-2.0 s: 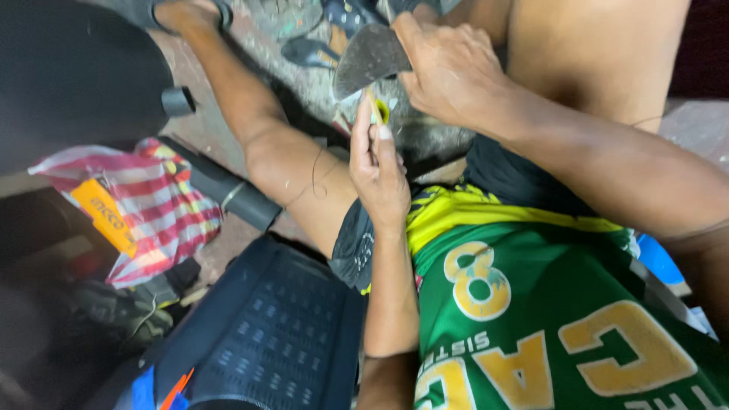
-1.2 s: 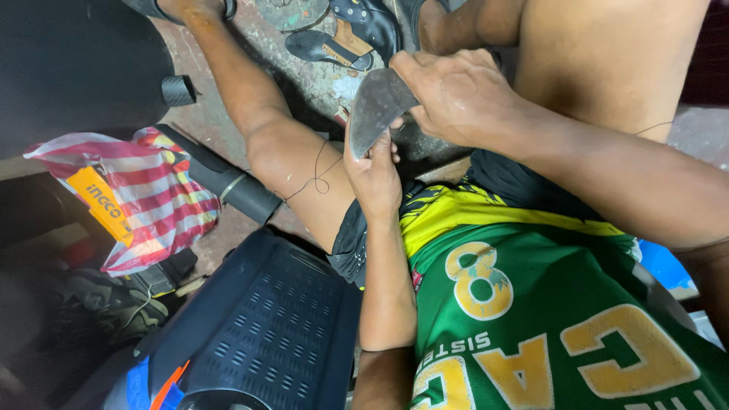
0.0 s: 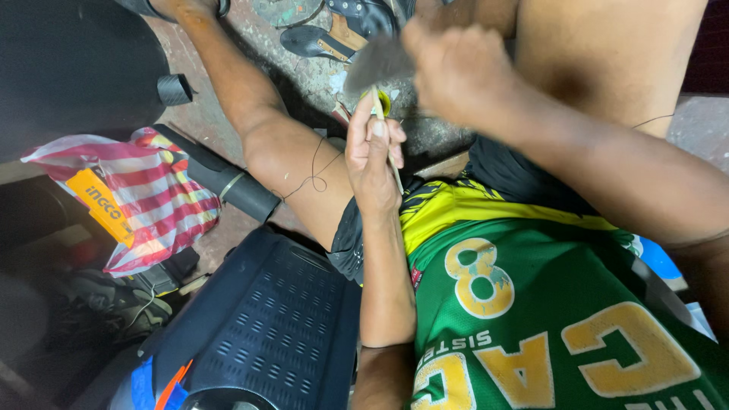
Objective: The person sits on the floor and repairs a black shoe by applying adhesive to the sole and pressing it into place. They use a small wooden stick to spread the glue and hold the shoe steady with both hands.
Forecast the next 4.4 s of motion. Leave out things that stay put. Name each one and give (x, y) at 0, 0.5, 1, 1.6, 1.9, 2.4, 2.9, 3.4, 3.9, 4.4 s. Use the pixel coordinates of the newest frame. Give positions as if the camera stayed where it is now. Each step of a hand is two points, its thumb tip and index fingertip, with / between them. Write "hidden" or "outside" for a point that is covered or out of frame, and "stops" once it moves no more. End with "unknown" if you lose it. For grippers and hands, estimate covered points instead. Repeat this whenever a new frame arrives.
curved-blade knife: (385, 59) (398, 26) outside outside outside outside outside stops
thin wooden stick: (387, 141) (393, 145) (375, 134) (357, 19) outside outside outside outside outside hidden
left hand: (379, 129)/(378, 105) (384, 125)/(381, 94) (364, 121)/(367, 90) (384, 22)/(394, 33) outside outside outside (403, 9)/(413, 19) (436, 41)/(446, 56) outside
right hand: (418, 82)/(420, 43) (376, 72)/(374, 69) outside outside outside outside outside outside outside outside

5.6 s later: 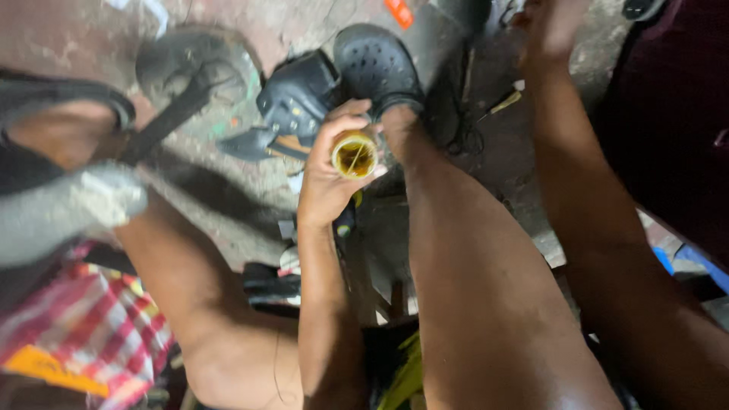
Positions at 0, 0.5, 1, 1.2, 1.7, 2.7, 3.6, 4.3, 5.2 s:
thin wooden stick: hidden (448, 133) (476, 136) (509, 151) outside outside outside outside outside
small jar of amber glue: (354, 155) (378, 116) (416, 124) (442, 142) (601, 232) outside outside outside outside
black heeled shoe with studs: (298, 100) (298, 100) (294, 134) (294, 150) (304, 328) outside outside outside outside
left hand: (388, 174)/(364, 124) (391, 151)/(344, 113) (301, 147)/(296, 142) (291, 164)/(288, 151) (281, 370)/(271, 325) outside outside outside outside

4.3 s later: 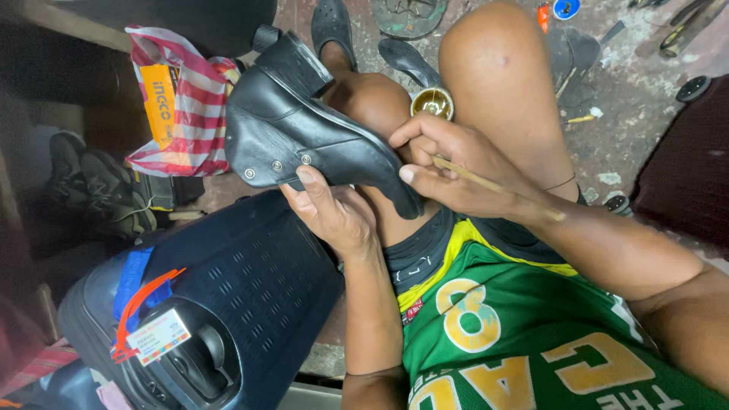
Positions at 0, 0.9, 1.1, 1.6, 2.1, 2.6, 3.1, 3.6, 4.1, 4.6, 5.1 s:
thin wooden stick: (492, 186) (478, 202) (478, 207) (457, 230) (462, 232) (462, 239) (461, 233) (460, 228) (468, 215) (484, 157) (494, 166)
black heeled shoe with studs: (310, 128) (315, 146) (312, 147) (314, 135) (306, 130) (304, 124) (317, 122) (307, 127) (304, 132) (330, 129) (343, 172)
left hand: (303, 172)/(289, 141) (372, 186)/(282, 157) (370, 188)/(275, 161) (360, 198)/(293, 164) (367, 197)/(307, 155) (376, 200)/(319, 152) (373, 201)/(327, 151) (371, 200)/(324, 151) (356, 194)/(315, 148) (371, 183)/(331, 133) (332, 167)/(321, 149)
right hand: (406, 176)/(398, 148) (391, 193)/(383, 148) (391, 200)/(376, 141) (384, 220)/(364, 145) (392, 220)/(369, 143) (394, 219)/(378, 144) (396, 216)/(377, 143) (393, 213)/(375, 141) (383, 209)/(371, 139) (394, 146)/(366, 115) (384, 150)/(352, 97)

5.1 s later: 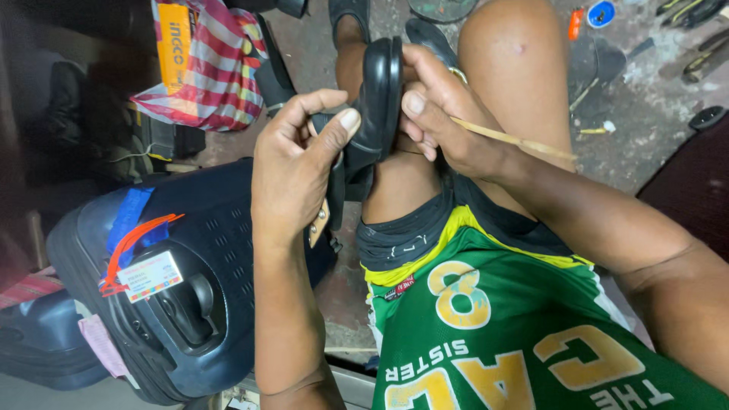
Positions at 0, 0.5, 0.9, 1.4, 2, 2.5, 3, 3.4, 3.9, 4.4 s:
thin wooden stick: (513, 140) (474, 117) (473, 109) (462, 203) (460, 208) (453, 210) (453, 202) (452, 208) (461, 199) (462, 186)
black heeled shoe with studs: (364, 123) (367, 94) (370, 77) (342, 87) (354, 92) (335, 104) (329, 100) (331, 99) stops
left hand: (354, 118)/(345, 101) (354, 82)/(348, 70) (366, 96)/(346, 66) (349, 115)/(311, 67) (370, 158)/(334, 141) (388, 174)/(367, 179) (390, 168)/(368, 178) (383, 159)/(369, 174) (389, 155)/(375, 167) (392, 147)/(383, 162)
right hand: (411, 104)/(385, 55) (397, 102)/(392, 42) (392, 82)/(385, 40) (404, 172)/(382, 94) (400, 198)/(406, 107) (398, 199)/(388, 106) (402, 201)/(388, 104) (396, 200)/(388, 105) (404, 171)/(393, 100) (406, 162)/(390, 103)

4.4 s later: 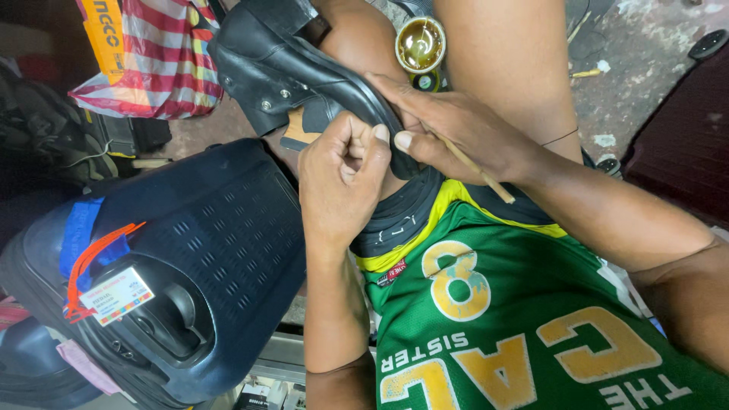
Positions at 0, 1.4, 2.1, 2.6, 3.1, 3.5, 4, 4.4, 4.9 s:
thin wooden stick: (470, 165) (429, 216) (466, 191) (454, 199) (454, 203) (443, 216) (446, 207) stops
black heeled shoe with studs: (305, 77) (305, 93) (331, 79) (307, 84) (303, 80) (309, 67) (299, 68) stops
left hand: (382, 128)/(374, 148) (349, 172)/(341, 170) (379, 138)/(340, 74) (313, 147)/(297, 138) (363, 149)/(335, 143) (362, 145)/(336, 139) (358, 150)/(336, 146) stops
right hand: (401, 143)/(374, 72) (377, 192)/(358, 92) (407, 161)/(379, 73) (400, 176)/(367, 80) (398, 180)/(371, 83) (387, 187)/(376, 85) stops

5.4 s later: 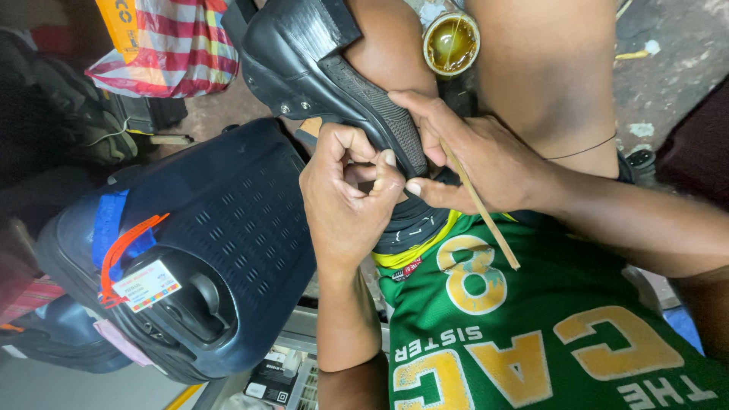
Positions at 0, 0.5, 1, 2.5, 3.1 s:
thin wooden stick: (480, 205) (481, 201) (475, 200) (567, 52) (559, 13)
black heeled shoe with studs: (325, 75) (317, 70) (317, 76) (346, 68) (335, 74)
left hand: (391, 153)/(368, 158) (395, 150)/(368, 155) (390, 153)/(359, 140) (402, 146)/(379, 135) (397, 149)/(373, 141)
right hand: (417, 189)/(400, 90) (416, 189)/(396, 90) (416, 187)/(394, 89) (510, 57)/(519, 47) (501, 30)/(502, 32)

